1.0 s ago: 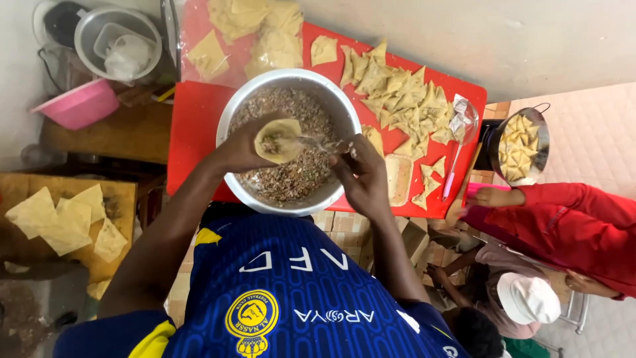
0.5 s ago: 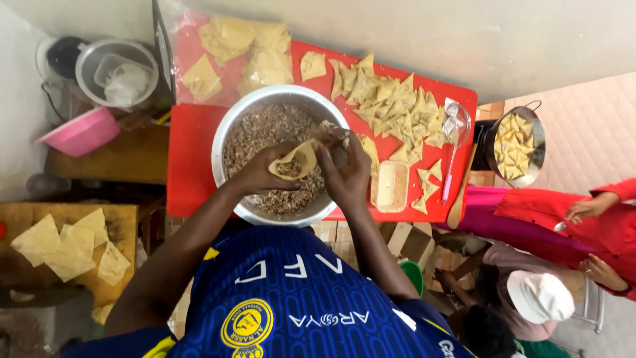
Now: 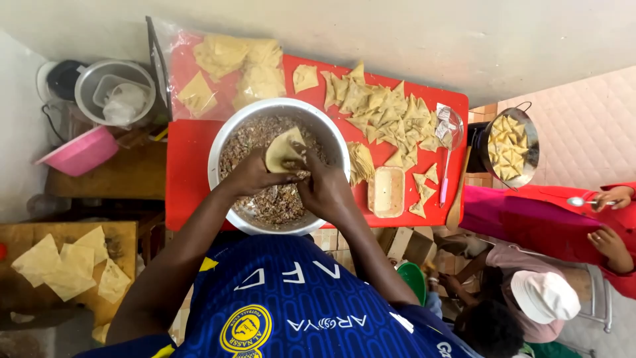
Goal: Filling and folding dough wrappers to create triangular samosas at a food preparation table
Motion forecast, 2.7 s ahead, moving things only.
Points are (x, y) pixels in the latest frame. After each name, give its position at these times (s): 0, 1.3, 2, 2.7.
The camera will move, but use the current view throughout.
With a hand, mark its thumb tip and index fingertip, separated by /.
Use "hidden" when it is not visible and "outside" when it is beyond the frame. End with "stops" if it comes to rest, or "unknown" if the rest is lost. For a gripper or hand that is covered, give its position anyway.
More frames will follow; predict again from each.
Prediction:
dough wrapper cone with meat filling: (285, 152) (337, 158) (349, 174) (341, 170)
left hand: (296, 184)/(297, 165) (339, 159)/(337, 149) (349, 180)/(356, 160) (338, 176)/(342, 153)
right hand: (303, 183)/(298, 160) (385, 211)/(381, 200) (427, 186)/(435, 180) (343, 191)/(347, 165)

